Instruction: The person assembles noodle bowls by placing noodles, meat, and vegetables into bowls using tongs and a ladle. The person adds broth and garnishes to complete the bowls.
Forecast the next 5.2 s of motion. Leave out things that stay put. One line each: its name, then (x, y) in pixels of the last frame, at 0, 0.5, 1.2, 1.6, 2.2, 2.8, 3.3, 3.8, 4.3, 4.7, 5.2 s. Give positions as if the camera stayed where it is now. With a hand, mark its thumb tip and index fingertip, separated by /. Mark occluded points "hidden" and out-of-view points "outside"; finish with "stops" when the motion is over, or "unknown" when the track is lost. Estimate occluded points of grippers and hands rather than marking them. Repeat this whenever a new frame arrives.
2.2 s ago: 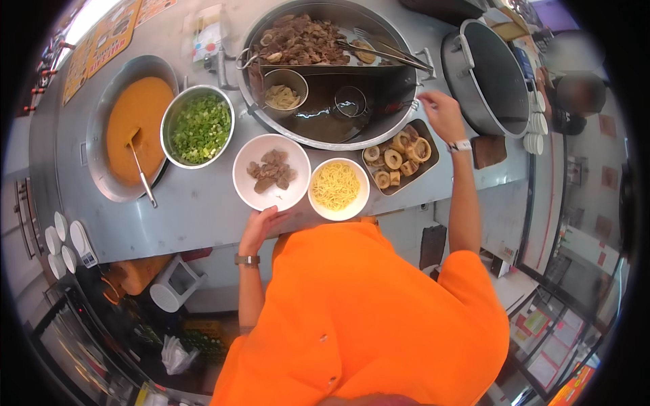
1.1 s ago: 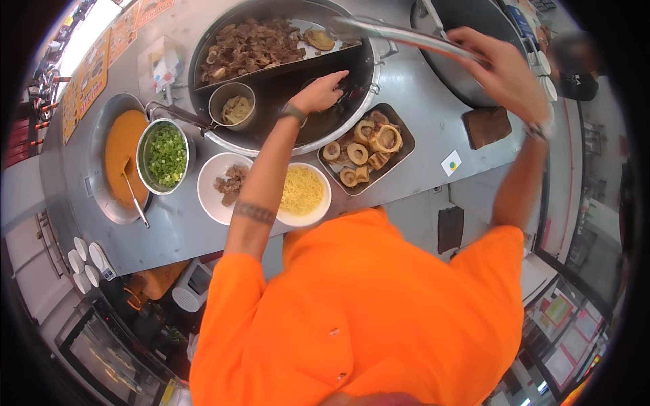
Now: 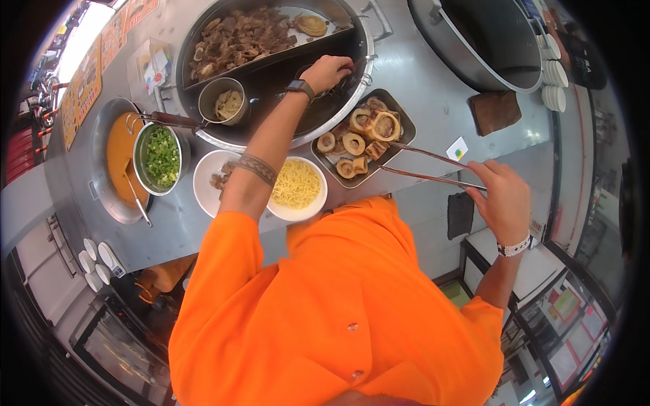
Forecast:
metal tongs: (432, 166) (417, 166) (423, 164) (424, 164) (438, 147) (341, 94) (392, 163) (361, 153) (362, 157) (365, 149) (403, 140)
wire strainer basket with handle: (315, 89) (315, 89) (315, 89) (311, 81) (315, 103) (304, 98) (304, 102) stops
small marrow bone piece: (375, 150) (375, 150) (376, 152) (375, 152) (392, 133) (297, 97) (308, 109) (314, 107) (311, 108) stops
round marrow bone piece: (326, 142) (326, 142) (326, 142) (326, 142) (326, 142) (326, 142) (326, 142) (326, 142) (326, 142) (326, 144) (346, 129)
left hand: (350, 71)/(351, 65) (349, 76)/(353, 62) (348, 91)/(353, 84) (343, 94)/(353, 83) (335, 77)/(332, 63) (296, 20)/(279, 13) (295, 37)/(279, 32) (302, 34)/(285, 30) (303, 37)/(288, 31) (302, 40)/(287, 35) (300, 42)/(286, 36)
right hand: (475, 190)/(476, 166) (456, 189)/(459, 171) (462, 180)/(461, 162) (462, 182)/(463, 162) (474, 172)/(474, 151) (383, 100)/(381, 86) (431, 173)/(427, 154) (409, 162)/(403, 155) (413, 163)/(408, 155) (410, 156)/(408, 143) (447, 154)/(446, 135)

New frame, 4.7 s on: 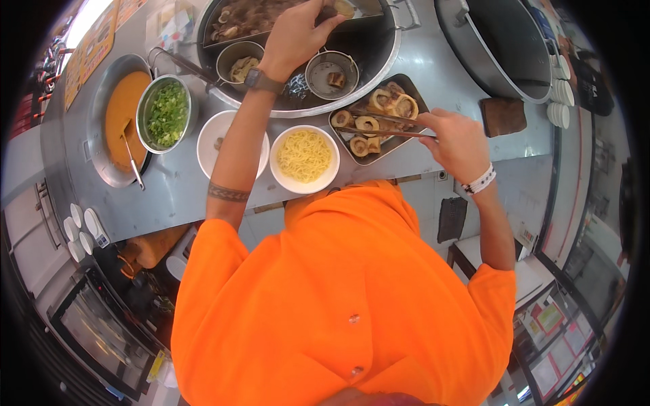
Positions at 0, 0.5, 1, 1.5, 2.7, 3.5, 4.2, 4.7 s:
metal tongs: (386, 125) (423, 123) (381, 74) (413, 82) (376, 68) (426, 130) (424, 128) (378, 63)
wire strainer basket with handle: (332, 74) (331, 75) (329, 74) (332, 66) (350, 62) (343, 67) (341, 70) (344, 61)
small marrow bone piece: (336, 79) (335, 80) (334, 79) (336, 69) (345, 67) (341, 121) stops
round marrow bone piece: (342, 120) (365, 107) (324, 59) (320, 74) (330, 70) (334, 77) (335, 79) (334, 73)
ring-shaped marrow bone: (367, 125) (367, 125) (367, 125) (367, 125) (367, 125) (367, 125) (379, 117) (343, 57)
left hand: (343, 11)/(328, 4) (341, 12)/(328, 5) (343, 10)/(327, 3) (339, 4)/outside (370, 8)/(353, 3) (351, 6)/(337, 2) (342, 7)/(328, 4) outside
right hand: (428, 138)/(428, 126) (462, 142)/(463, 124) (419, 94)/(421, 77) (460, 109)/(459, 85) (405, 77)/(406, 73) (470, 155)/(471, 133) (467, 148)/(464, 130) (408, 83)/(409, 70)

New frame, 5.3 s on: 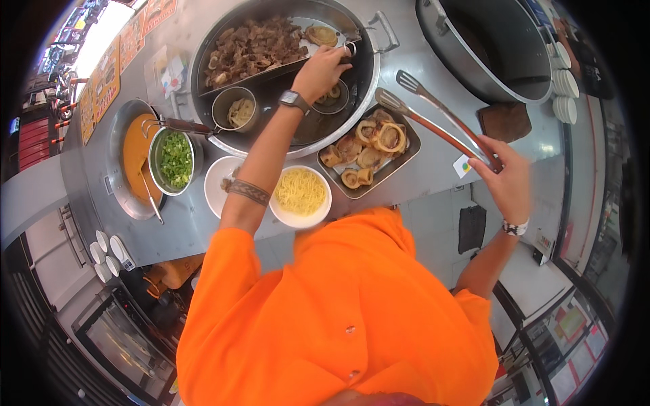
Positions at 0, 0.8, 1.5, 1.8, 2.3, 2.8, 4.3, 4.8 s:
metal tongs: (439, 120) (414, 110) (407, 93) (331, 40) (315, 35) (317, 56) (257, 66) (281, 44)
left hand: (350, 66)/(349, 55) (352, 64)/(347, 59) (310, 71)/(309, 55) (222, 198)/(222, 190) (292, 207)/(290, 192) (294, 218)/(289, 199) (313, 217)/(302, 202) (313, 213)/(302, 200)
right hand: (474, 162)/(482, 140) (452, 148)/(459, 125) (447, 132)/(454, 108) (371, 58)/(377, 38) (346, 40)/(349, 29) (346, 88)/(343, 80) (287, 60)/(287, 52) (315, 50)/(312, 40)

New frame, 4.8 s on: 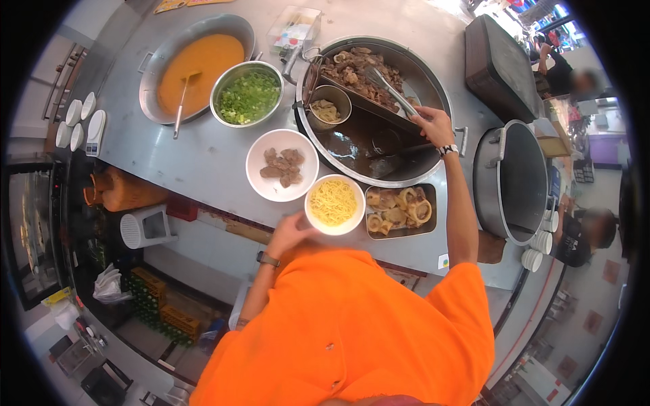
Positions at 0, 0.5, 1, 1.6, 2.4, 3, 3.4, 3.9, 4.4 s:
metal tongs: (396, 94) (391, 196) (382, 200) (397, 90) (371, 74) (392, 72) (395, 88) (375, 93) (399, 94)
first clump of cooked beef: (372, 73) (350, 163) (346, 197) stops
right hand: (415, 118)/(415, 110) (424, 218)/(420, 200) (415, 220)/(411, 202) (419, 103)/(422, 95) (395, 85)/(396, 76) (410, 87)/(411, 78) (415, 101)/(416, 89) (393, 102)/(391, 95) (428, 121)/(423, 111)

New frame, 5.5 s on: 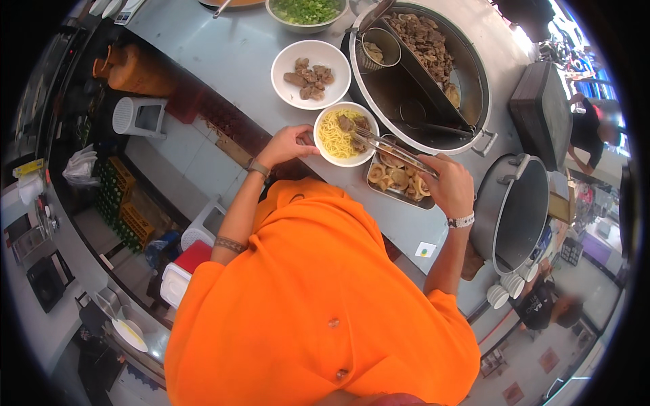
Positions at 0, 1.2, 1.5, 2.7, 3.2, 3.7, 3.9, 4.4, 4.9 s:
metal tongs: (394, 152) (389, 140) (469, 84) (455, 95) (455, 95) (455, 95) (455, 95) (455, 95) hidden
white bowl with meat pieces: (311, 74) (311, 74) (311, 74) (312, 74) (314, 71) (303, 54) (296, 44) (246, 36) (199, 41)
left hand: (319, 151)/(317, 137) (319, 137)/(323, 126) (327, 143)/(331, 131) (262, 241)/(265, 239) unknown
right hand: (426, 175)/(424, 159) (422, 165)/(423, 153) (475, 116)/(484, 112) (324, 101)/(337, 75) (342, 84)/(358, 61) (325, 62)/(330, 63) (309, 55)/(308, 55) (260, 48)/(269, 42) (221, 53)/(232, 43)

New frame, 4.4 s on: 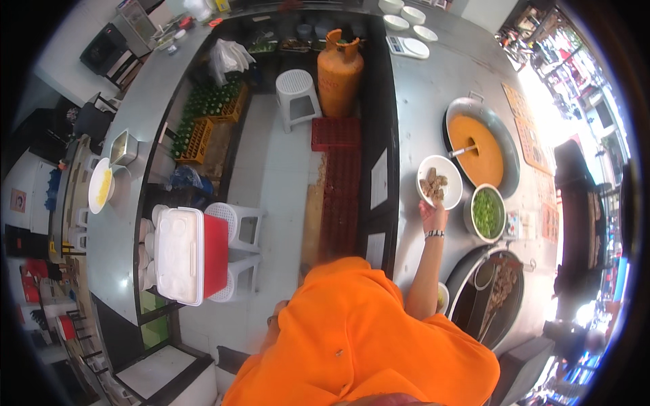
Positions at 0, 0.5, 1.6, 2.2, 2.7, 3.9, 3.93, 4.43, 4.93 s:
white bowl with meat pieces: (439, 183) (417, 149) (415, 71) stops
left hand: (291, 298)/(296, 299) (291, 250)/(295, 253) outside outside outside outside outside outside outside
right hand: (433, 197)/(437, 196) (414, 169)/(421, 169) (415, 99)/(415, 108) (378, 104)/(380, 109) (380, 92)/(379, 96) (371, 97)/(369, 99) (371, 97)/(369, 99) (372, 92)/(370, 96) (370, 86)/(366, 89)

